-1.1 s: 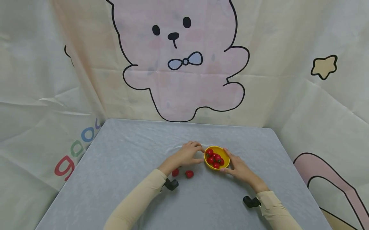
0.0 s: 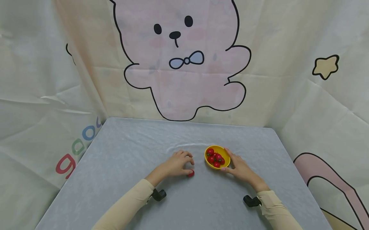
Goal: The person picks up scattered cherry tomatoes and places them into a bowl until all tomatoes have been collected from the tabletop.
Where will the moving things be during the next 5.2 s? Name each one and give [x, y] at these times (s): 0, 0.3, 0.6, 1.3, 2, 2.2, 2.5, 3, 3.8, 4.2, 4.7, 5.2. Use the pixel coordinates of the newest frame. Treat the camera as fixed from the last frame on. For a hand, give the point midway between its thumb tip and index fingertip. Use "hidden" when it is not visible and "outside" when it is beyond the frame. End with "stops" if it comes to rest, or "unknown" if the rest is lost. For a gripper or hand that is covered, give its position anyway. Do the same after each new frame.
red cherry tomato: [191, 173] [191, 173] [191, 174] [191, 173] [190, 173] [190, 173] [191, 170] [196, 164] [211, 158] [214, 157] stops
left hand: [196, 170] [195, 173] [195, 175] [195, 176] [195, 176] [194, 176] [196, 173] [200, 167] [215, 160] [218, 159] stops

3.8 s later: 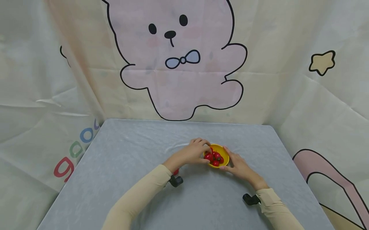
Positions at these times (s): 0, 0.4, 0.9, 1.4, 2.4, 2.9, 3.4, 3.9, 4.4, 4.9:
left hand: [213, 159] [216, 158] [217, 159] [216, 159] [207, 156] [197, 157] [191, 159] [186, 161] [181, 163] [181, 163]

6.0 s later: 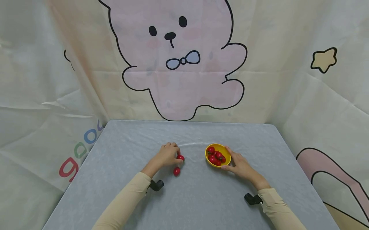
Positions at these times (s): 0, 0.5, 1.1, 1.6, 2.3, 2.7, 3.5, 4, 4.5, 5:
red cherry tomato: [180, 158] [184, 156] [190, 153] [196, 151] [203, 148] [206, 148] [214, 147] [218, 147] [220, 148] [220, 150]
left hand: [183, 160] [187, 158] [193, 155] [199, 153] [207, 151] [210, 149] [218, 148] [221, 149] stops

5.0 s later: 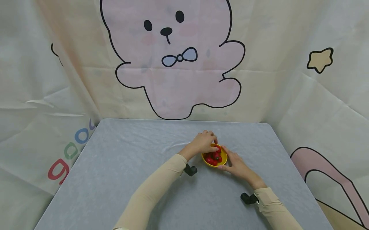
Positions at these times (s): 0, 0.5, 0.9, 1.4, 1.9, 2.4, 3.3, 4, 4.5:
left hand: [220, 148] [216, 147] [208, 147] [196, 151] [189, 157] [182, 163] [178, 170] [177, 174] [177, 175]

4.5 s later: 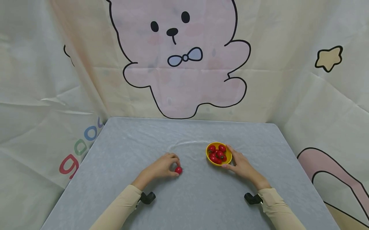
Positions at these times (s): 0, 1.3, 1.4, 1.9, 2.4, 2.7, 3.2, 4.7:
red cherry tomato: [179, 171] [195, 164] [197, 163] [204, 161] [209, 159] [212, 158] [218, 155] [226, 153]
left hand: [181, 173] [197, 166] [199, 166] [207, 163] [212, 161] [215, 160] [221, 157] [230, 154]

